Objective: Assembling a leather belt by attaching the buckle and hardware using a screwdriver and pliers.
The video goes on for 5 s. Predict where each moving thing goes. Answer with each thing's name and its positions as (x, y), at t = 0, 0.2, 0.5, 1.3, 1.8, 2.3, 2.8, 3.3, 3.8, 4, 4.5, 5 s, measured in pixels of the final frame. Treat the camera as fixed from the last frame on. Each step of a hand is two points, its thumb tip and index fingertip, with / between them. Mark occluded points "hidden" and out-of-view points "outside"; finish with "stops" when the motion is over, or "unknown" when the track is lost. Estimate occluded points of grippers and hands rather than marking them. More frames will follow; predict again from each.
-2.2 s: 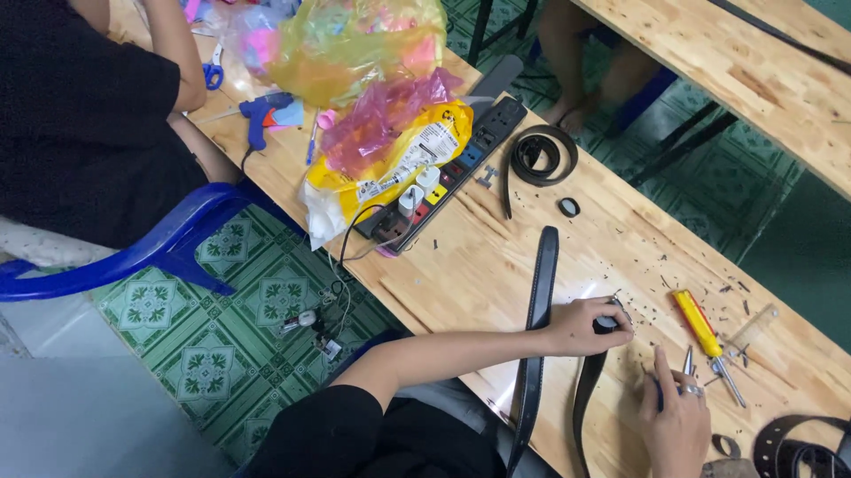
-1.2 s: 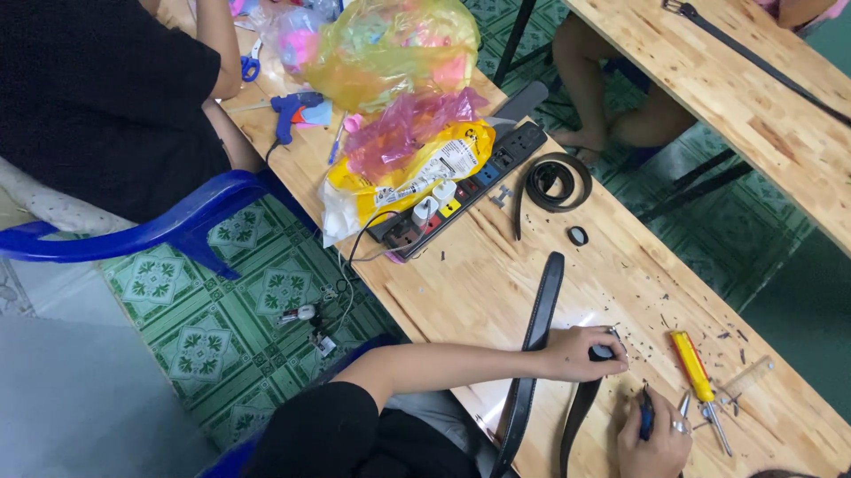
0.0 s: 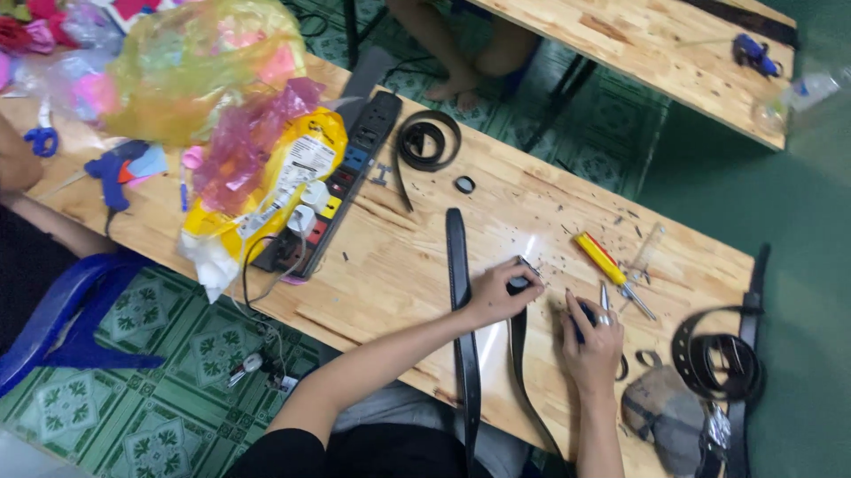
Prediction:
long black leather belt strap: (517, 348) (519, 354) (520, 354) (520, 355) (518, 354) (516, 360) (527, 369) stops
blue-handled pliers: (582, 319) (583, 321) (583, 320) (582, 322) (568, 331) stops
left hand: (541, 288)/(539, 288) (540, 295)/(542, 290) (540, 290)/(543, 287) (539, 289)/(543, 284) (541, 288)/(540, 288) (538, 296)/(541, 290) (549, 299)/(551, 296) stops
right hand: (567, 314)/(567, 294) (567, 317)/(568, 299) (566, 316)/(567, 299) (562, 321)/(566, 303) (554, 320)/(552, 303) stops

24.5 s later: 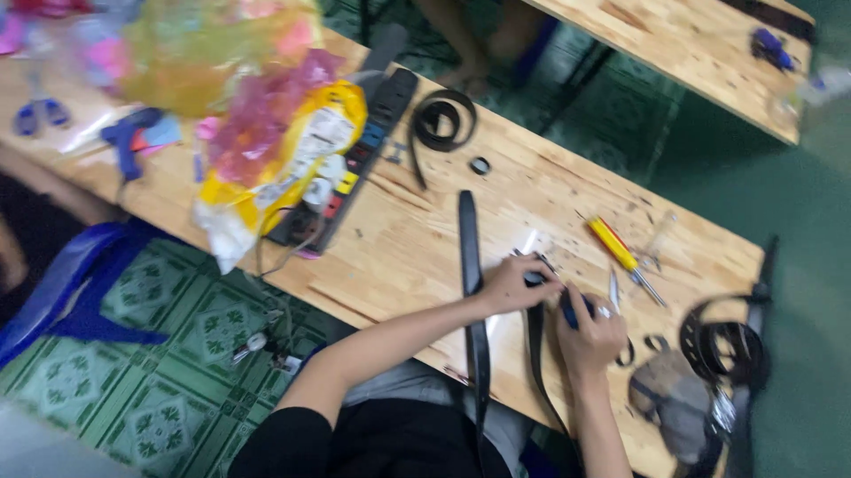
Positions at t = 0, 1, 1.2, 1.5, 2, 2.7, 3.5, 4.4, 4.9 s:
left hand: (559, 287)/(558, 281) (567, 289)/(565, 283) (564, 287)/(565, 282) (564, 287)/(563, 285) (565, 283)/(564, 282) (556, 283)/(557, 278) (557, 289)/(559, 284) (560, 300)/(563, 293) (559, 300)/(562, 299)
right hand: (563, 299)/(568, 288) (565, 303)/(571, 287) (565, 300)/(569, 287) (567, 299)/(573, 286) (564, 297)/(574, 287) (565, 298)/(568, 292) (581, 298)/(585, 289) (564, 302)/(567, 300) (565, 304)/(568, 307)

